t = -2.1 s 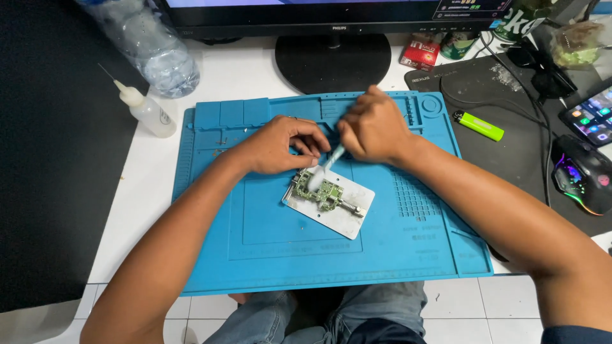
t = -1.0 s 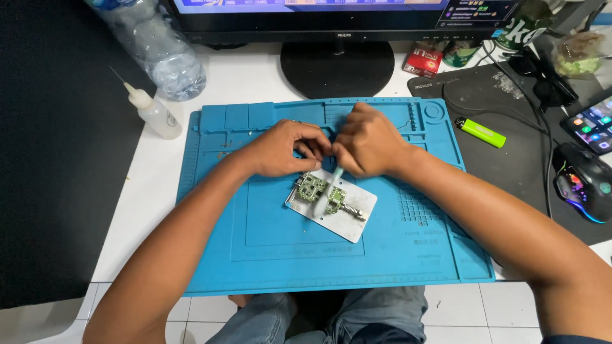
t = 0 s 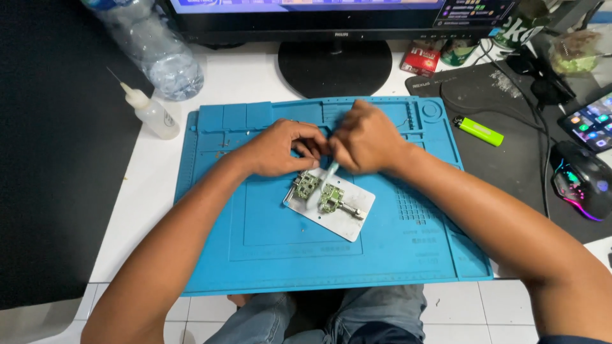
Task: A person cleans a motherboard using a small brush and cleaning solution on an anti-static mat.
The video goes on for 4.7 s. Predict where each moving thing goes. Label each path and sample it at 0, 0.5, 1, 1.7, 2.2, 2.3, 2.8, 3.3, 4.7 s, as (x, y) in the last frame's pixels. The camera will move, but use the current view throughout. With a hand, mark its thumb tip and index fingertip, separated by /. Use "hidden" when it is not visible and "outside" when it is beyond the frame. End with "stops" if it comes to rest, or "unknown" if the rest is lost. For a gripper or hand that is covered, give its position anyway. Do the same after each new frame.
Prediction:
light blue toothbrush: (323, 183) (321, 168) (320, 166) (322, 162) (319, 180) (318, 178) (327, 158) (320, 186) (315, 181)
right hand: (328, 145)/(348, 150) (336, 129)/(353, 139) (333, 128)/(353, 137) (338, 125)/(358, 136) (329, 144)/(350, 150) (327, 142)/(348, 148) (342, 121)/(361, 131) (327, 147)/(349, 154) (328, 142)/(347, 150)

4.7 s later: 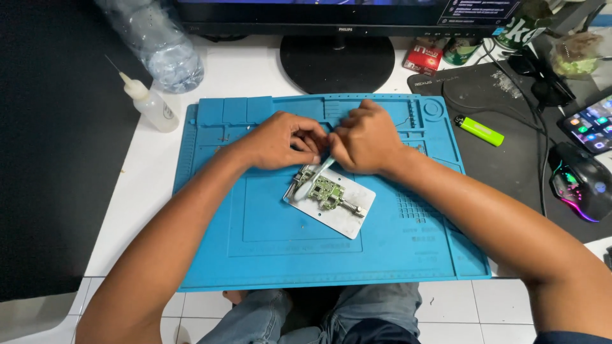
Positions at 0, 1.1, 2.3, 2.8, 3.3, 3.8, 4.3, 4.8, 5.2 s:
light blue toothbrush: (316, 177) (319, 178) (322, 165) (328, 157) (317, 177) (328, 152) (320, 174) (321, 171) (325, 162)
right hand: (330, 138)/(349, 146) (328, 138)/(349, 146) (336, 124)/(356, 134) (346, 120)/(364, 133) (329, 137)/(350, 146) (347, 114)/(363, 129) (333, 135)/(354, 142) (331, 132)/(352, 139) (338, 124)/(358, 134)

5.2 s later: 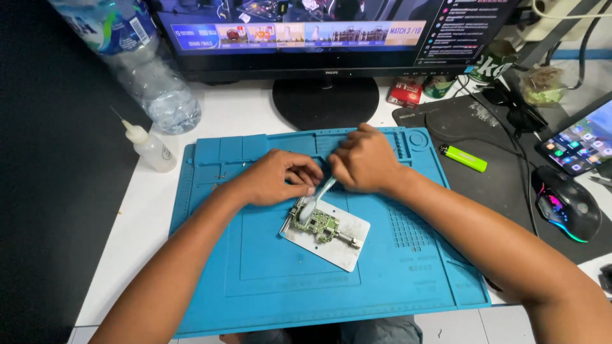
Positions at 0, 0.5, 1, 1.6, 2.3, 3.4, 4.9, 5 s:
light blue toothbrush: (318, 196) (321, 199) (315, 211) (320, 193) (322, 189) (321, 196) (317, 217) (319, 197)
right hand: (329, 159)/(349, 168) (331, 162)/(350, 168) (322, 173)/(342, 180) (334, 158)/(351, 168) (335, 154)/(353, 164) (333, 160)/(353, 168) (322, 178)/(343, 183) (329, 160)/(349, 167)

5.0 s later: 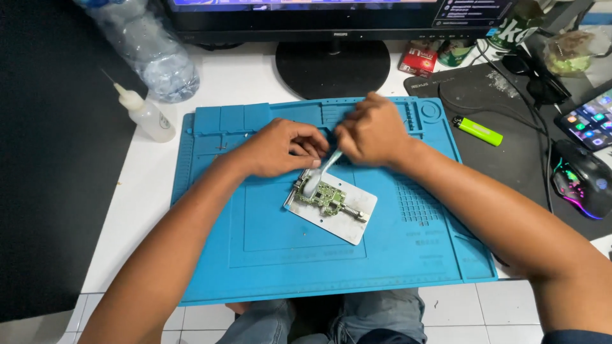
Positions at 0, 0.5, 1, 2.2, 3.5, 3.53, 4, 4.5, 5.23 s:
light blue toothbrush: (323, 170) (325, 167) (319, 192) (322, 164) (320, 169) (319, 176) (320, 181) (329, 165) (330, 162)
right hand: (334, 131)/(355, 140) (338, 131)/(359, 144) (324, 150)/(349, 156) (336, 128)/(354, 136) (336, 132)/(351, 143) (333, 136)/(350, 147) (328, 142)/(350, 147) (339, 128)/(364, 137) (343, 128)/(365, 139)

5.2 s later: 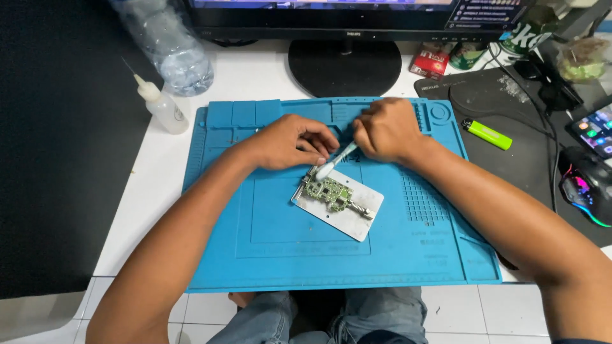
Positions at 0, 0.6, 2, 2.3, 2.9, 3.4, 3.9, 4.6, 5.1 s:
light blue toothbrush: (338, 159) (327, 182) (332, 203) (337, 206) (338, 187) (333, 194) (337, 166) (345, 161) (334, 177)
metal holder with green motherboard: (338, 204) (337, 202) (339, 216) stops
left hand: (322, 162)/(338, 144) (322, 161)/(338, 144) (319, 178)/(336, 160) (321, 177)/(338, 159) stops
right hand: (351, 125)/(373, 136) (336, 145)/(357, 152) (339, 163)/(361, 171) (343, 164)/(366, 172) (348, 149)/(373, 157) (339, 155)/(364, 162) (354, 131)/(378, 143) (362, 121)/(387, 137) (349, 141)/(373, 152)

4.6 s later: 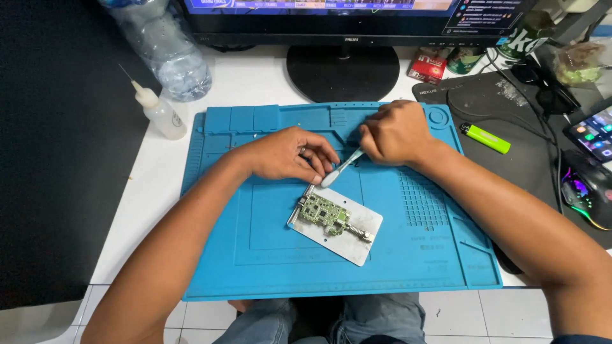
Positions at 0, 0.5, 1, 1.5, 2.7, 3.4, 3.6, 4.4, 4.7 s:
light blue toothbrush: (343, 166) (332, 182) (328, 194) (333, 192) (319, 199) (321, 199) (330, 179) stops
left hand: (318, 183)/(337, 162) (317, 183)/(336, 161) (319, 182)/(339, 182) (319, 178)/(341, 185) (319, 184)/(330, 172) stops
right hand: (360, 127)/(385, 143) (347, 147)/(371, 158) (343, 152)/(370, 164) (347, 147)/(375, 163) (336, 157)/(361, 168) (333, 162)/(357, 171) (345, 143)/(369, 153) stops

